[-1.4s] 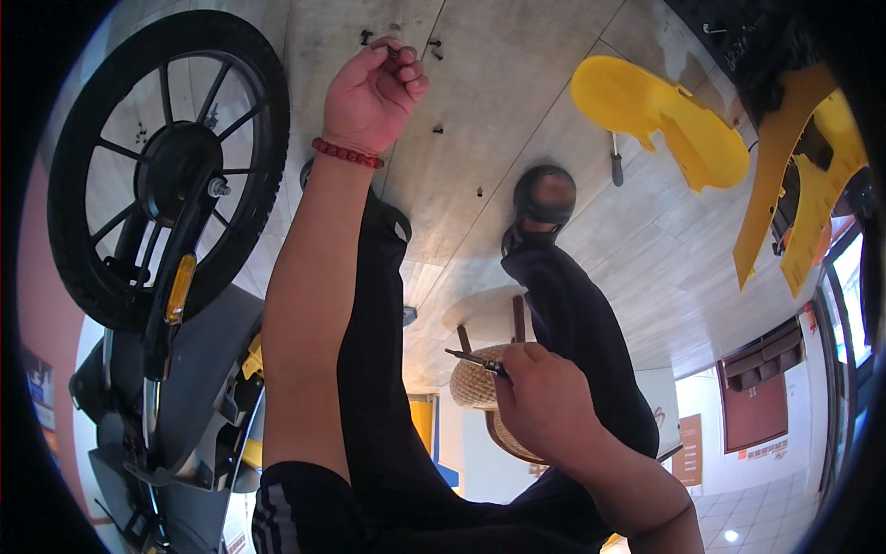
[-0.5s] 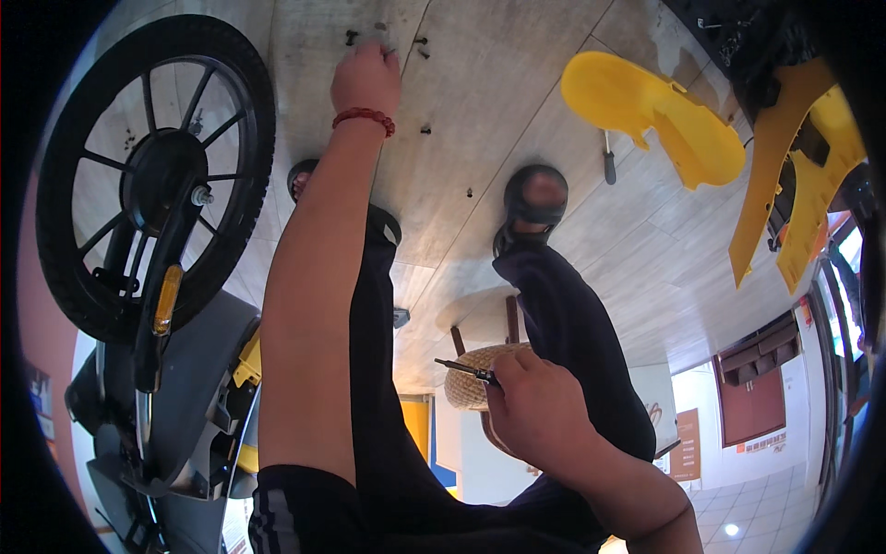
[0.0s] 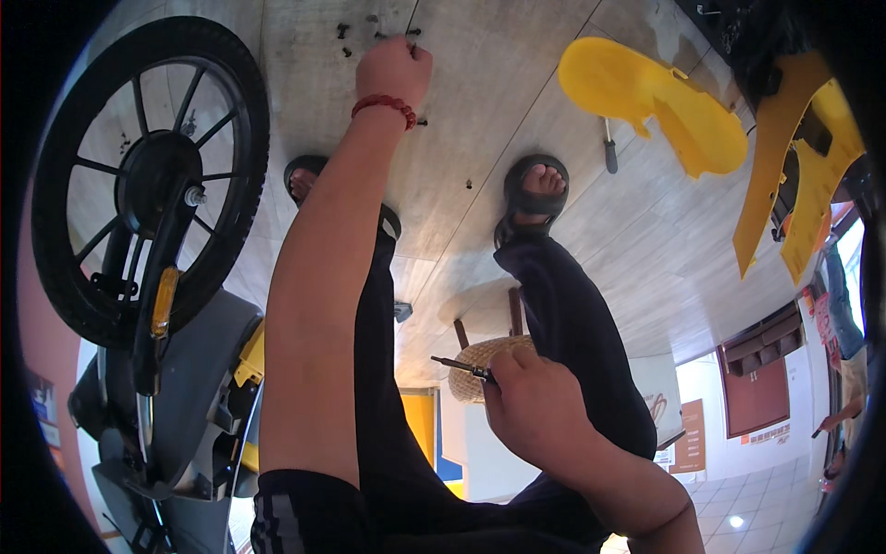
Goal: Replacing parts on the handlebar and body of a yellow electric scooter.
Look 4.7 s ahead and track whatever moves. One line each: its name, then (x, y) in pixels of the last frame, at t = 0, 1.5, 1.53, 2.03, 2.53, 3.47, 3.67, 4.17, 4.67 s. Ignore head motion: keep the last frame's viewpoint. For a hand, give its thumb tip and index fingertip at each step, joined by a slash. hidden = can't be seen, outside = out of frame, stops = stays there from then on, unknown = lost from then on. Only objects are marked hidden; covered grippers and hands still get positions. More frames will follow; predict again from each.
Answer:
black-handled screwdriver: (479, 371) (464, 371) (464, 371) (505, 360) (503, 360) (477, 361) (475, 361) (472, 361) (468, 358)
short black screw: (468, 183) (468, 183) (468, 183) (468, 183) (463, 176) (442, 148) (447, 144) (365, 86) hidden
left hand: (424, 48)/(410, 55) (403, 128)/(427, 136) (421, 133)/(439, 139) (460, 182)/(454, 186) (469, 172)/(462, 177) (405, 151)/(439, 133) (410, 152)/(444, 128) (363, 84)/(367, 100) (383, 54)/(371, 48)
right hand: (495, 385)/(502, 378) (479, 384)/(487, 380) (479, 385)/(488, 381) (516, 375)/(523, 368) (509, 373)/(520, 372) (486, 373)/(496, 372) (484, 374)/(495, 372) (483, 373)/(491, 367) (479, 370)/(488, 364)

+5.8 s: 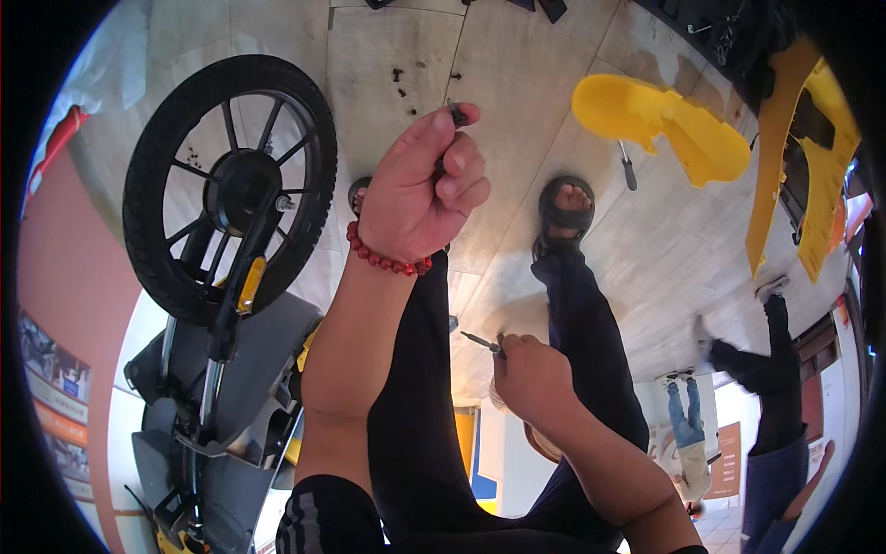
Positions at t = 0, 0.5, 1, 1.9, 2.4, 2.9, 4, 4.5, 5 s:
black-handled screwdriver: (496, 348) (495, 348) (495, 353) (495, 352) (498, 343) (521, 329) (666, 416) hidden hidden
black pointed screw: (455, 114) (456, 133) (471, 167) (487, 179) (469, 246) hidden hidden hidden hidden
left hand: (433, 116)/(467, 110) (416, 131)/(463, 129) (416, 150)/(474, 162) (442, 174)/(489, 153) (406, 216)/(473, 198) (462, 406)/(482, 391) outside outside outside
right hand: (504, 359)/(512, 357) (503, 359)/(512, 358) (503, 361)/(511, 361) (503, 361)/(512, 362) (502, 351)/(512, 351) (521, 337)/(532, 335) (653, 421)/(667, 419) (662, 433)/(679, 428) (381, 489)/(408, 495)

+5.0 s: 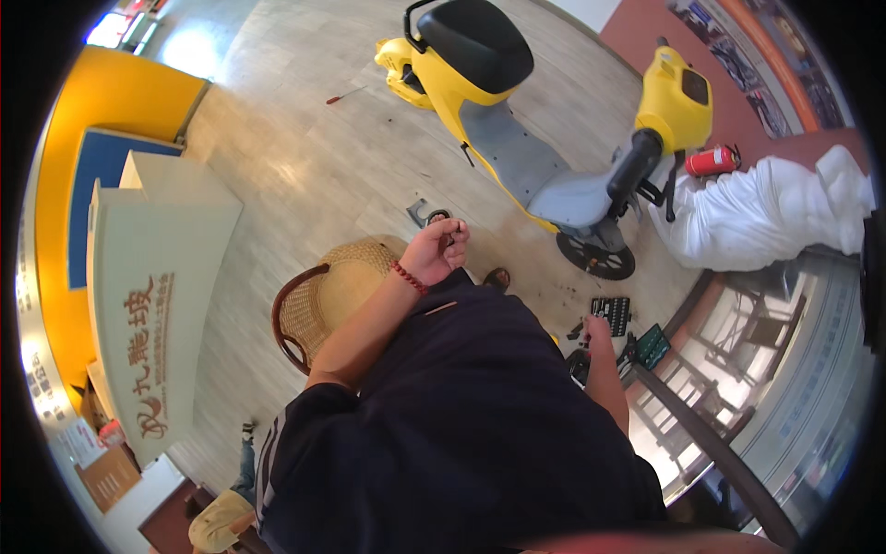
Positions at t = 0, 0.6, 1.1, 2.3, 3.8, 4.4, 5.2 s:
black-handled screwdriver: hidden hidden (506, 149) (408, 94) (354, 59) outside outside
left hand: (457, 223)/(459, 230) (278, 161)/(282, 159) (267, 155)/(273, 150) (243, 32)/(245, 29) outside outside outside
right hand: (586, 317)/(584, 324) (540, 293)/(542, 297) (500, 158)/(506, 163) (402, 98)/(403, 105) (347, 57)/(343, 57) outside outside

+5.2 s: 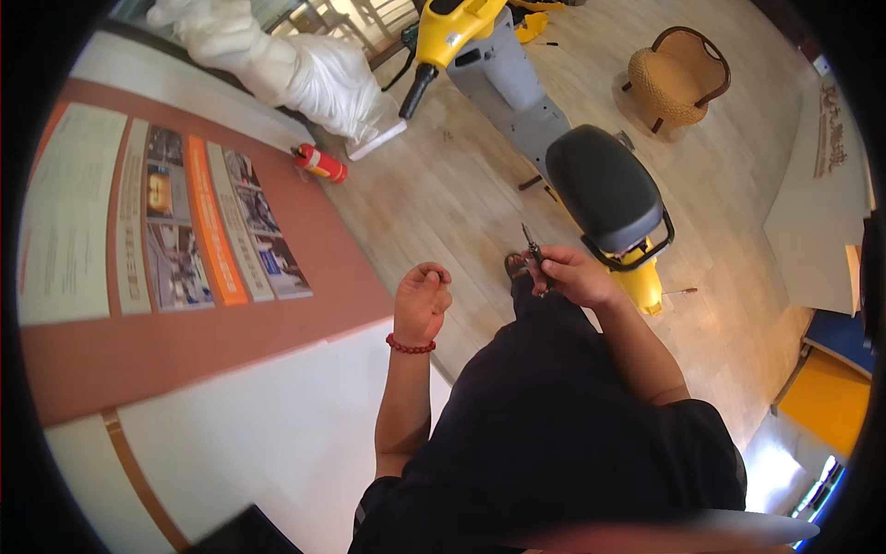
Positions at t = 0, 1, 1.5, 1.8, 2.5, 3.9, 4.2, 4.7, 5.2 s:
black-handled screwdriver: (537, 256) (496, 176) (519, 168) (538, 155) (491, 165) (484, 123) stops
black pointed screw: hidden hidden hidden (427, 93) hidden (476, 103) stops
left hand: (431, 274)/(437, 272) (396, 111)/(400, 108) (425, 96)/(431, 94) (427, 97)/(434, 93) (430, 99)/(436, 101) (472, 102)/(474, 101) stops
right hand: (543, 265)/(522, 257) (495, 186)/(497, 177) (518, 179)/(520, 169) (537, 167)/(535, 160) (487, 174)/(489, 168) (487, 133)/(485, 127) (484, 135)/(483, 129) (488, 135)/(489, 129) (492, 137)/(492, 131)

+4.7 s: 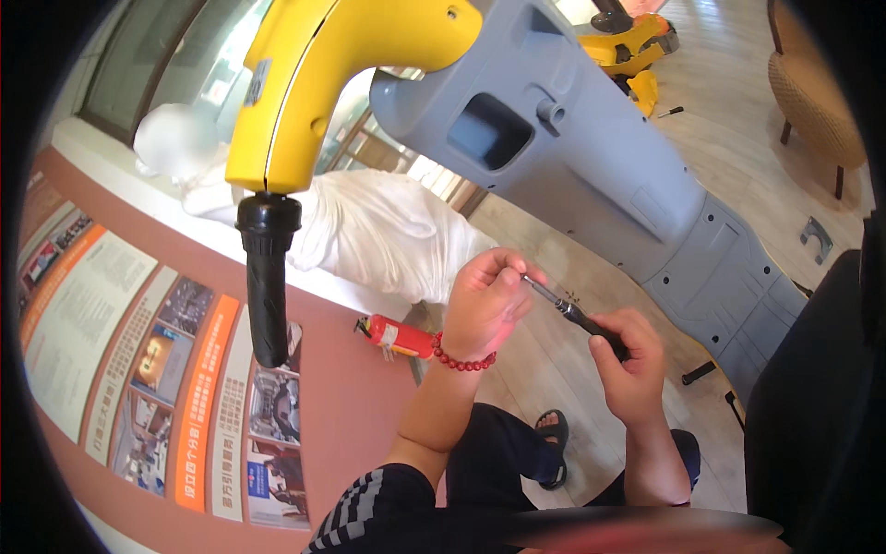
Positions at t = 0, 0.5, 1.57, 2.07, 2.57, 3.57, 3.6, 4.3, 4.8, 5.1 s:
black-handled screwdriver: (574, 314) (582, 317) (585, 306) (469, 196) (426, 163) (473, 210) (479, 213) (477, 181) (453, 160) (433, 170)
black pointed screw: (523, 276) (530, 273) (535, 257) (392, 143) (337, 118) (370, 146) (375, 151) (366, 126) (360, 112) (331, 126)
left hand: (509, 269)/(514, 269) (514, 268)/(524, 264) (523, 253)/(539, 252) (374, 153)/(403, 137) (327, 133)/(340, 109) (436, 326)/(453, 328) (441, 345)/(450, 349) (225, 113)/(252, 100) (239, 104)/(261, 116) (234, 103)/(250, 110)
right hand: (595, 341)/(594, 322) (602, 348)/(602, 328) (603, 341)/(602, 324) (503, 237)/(495, 217) (468, 199)/(458, 177) (509, 249)/(497, 223) (516, 254)/(504, 226) (509, 214)/(496, 190) (490, 191)/(474, 167) (480, 197)/(463, 173)

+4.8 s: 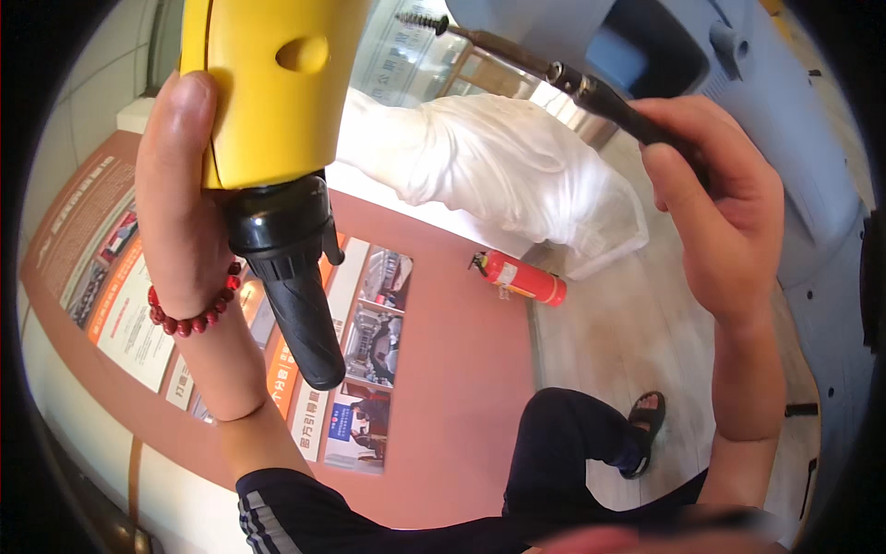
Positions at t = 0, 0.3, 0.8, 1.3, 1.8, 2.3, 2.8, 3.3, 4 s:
black-handled screwdriver: (595, 96) (563, 111) (509, 92) (473, 78) (463, 75) (451, 71) (446, 65) (469, 60) (473, 56)
black pointed screw: (424, 22) (368, 51) (311, 58) (289, 59) (281, 61) (273, 64) hidden hidden hidden
left hand: (182, 76)/(262, 64) (171, 81)/(242, 62) (156, 105)/(236, 69) (168, 92)/(247, 60) (166, 90)/(246, 63) (166, 92)/(240, 66) (175, 92)/(251, 64) (192, 75)/(266, 49) (202, 56)/(275, 28)
right hand: (656, 157)/(632, 111) (642, 166)/(614, 122) (603, 146)/(573, 94) (576, 116)/(545, 76) (568, 128)/(540, 90) (566, 113)/(530, 78) (560, 97)/(530, 53) (549, 100)/(532, 60) (538, 95)/(529, 49)

